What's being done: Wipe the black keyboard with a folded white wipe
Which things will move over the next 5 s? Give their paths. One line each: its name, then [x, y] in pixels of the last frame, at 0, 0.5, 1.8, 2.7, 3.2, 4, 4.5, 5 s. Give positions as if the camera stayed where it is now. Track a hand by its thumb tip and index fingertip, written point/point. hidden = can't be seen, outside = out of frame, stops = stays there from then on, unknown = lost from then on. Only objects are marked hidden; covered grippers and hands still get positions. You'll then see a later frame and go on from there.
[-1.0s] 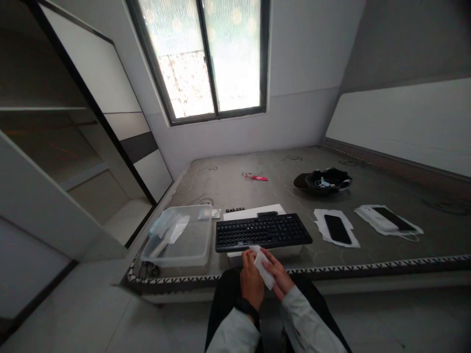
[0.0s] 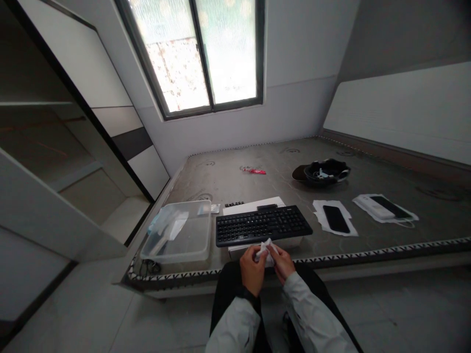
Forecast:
white wipe: [266, 252] [267, 254] [266, 260] [266, 253] [270, 256] [273, 254] [275, 253] [276, 249]
right hand: [268, 245]/[264, 244] [267, 248]/[264, 246] [268, 255]/[264, 251] [268, 249]/[263, 246] [268, 251]/[265, 250] [266, 251]/[264, 248] [267, 249]/[266, 248] [269, 245]/[266, 246]

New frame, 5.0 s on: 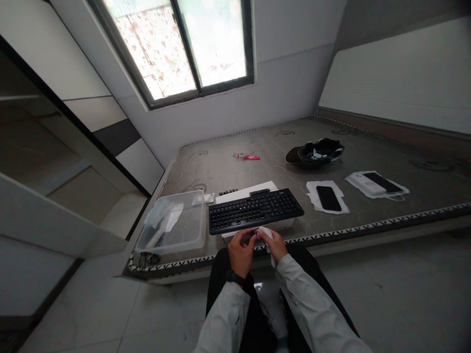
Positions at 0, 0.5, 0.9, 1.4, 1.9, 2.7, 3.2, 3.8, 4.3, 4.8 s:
white wipe: [266, 233] [264, 234] [263, 234] [262, 233] [262, 234] [262, 237] [262, 241] [254, 247] [256, 258] [265, 283]
left hand: [255, 237]/[252, 231] [233, 214]/[233, 211] [237, 211]/[237, 209] [237, 211]/[237, 209] [237, 211]/[237, 209] [238, 219]/[239, 210] [235, 223]/[239, 219] [252, 242]/[251, 244] [257, 258]/[255, 256] [260, 278]/[259, 276]
right hand: [259, 230]/[257, 232] [257, 230]/[255, 233] [256, 229]/[254, 233] [255, 230]/[253, 234] [255, 231]/[253, 235] [254, 234]/[254, 238] [257, 232]/[252, 236] [257, 241]/[257, 237] [263, 259]/[261, 254] unknown

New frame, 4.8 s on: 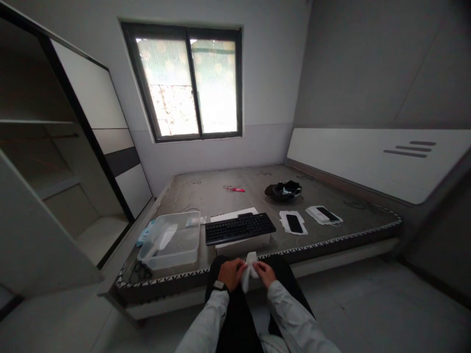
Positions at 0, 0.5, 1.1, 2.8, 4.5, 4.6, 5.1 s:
white wipe: [249, 270] [251, 269] [253, 269] hidden [244, 263] [242, 266] [228, 277]
left hand: [246, 265]/[246, 267] [245, 262]/[243, 265] [250, 259]/[248, 262] [229, 211]/[227, 211] [232, 255]/[234, 256] [229, 257]/[232, 258] [220, 265]/[225, 262]

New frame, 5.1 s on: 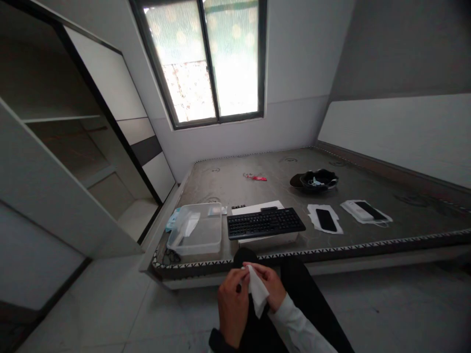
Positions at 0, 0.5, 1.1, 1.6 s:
white wipe: [258, 290] [258, 286] [255, 275] [258, 276]
left hand: [248, 276]/[253, 272] [247, 270]/[251, 271] [247, 263]/[251, 261] [251, 267]/[252, 264]
right hand: [250, 273]/[245, 265] [253, 267]/[251, 268] [251, 260]/[248, 262] [252, 261]/[251, 266]

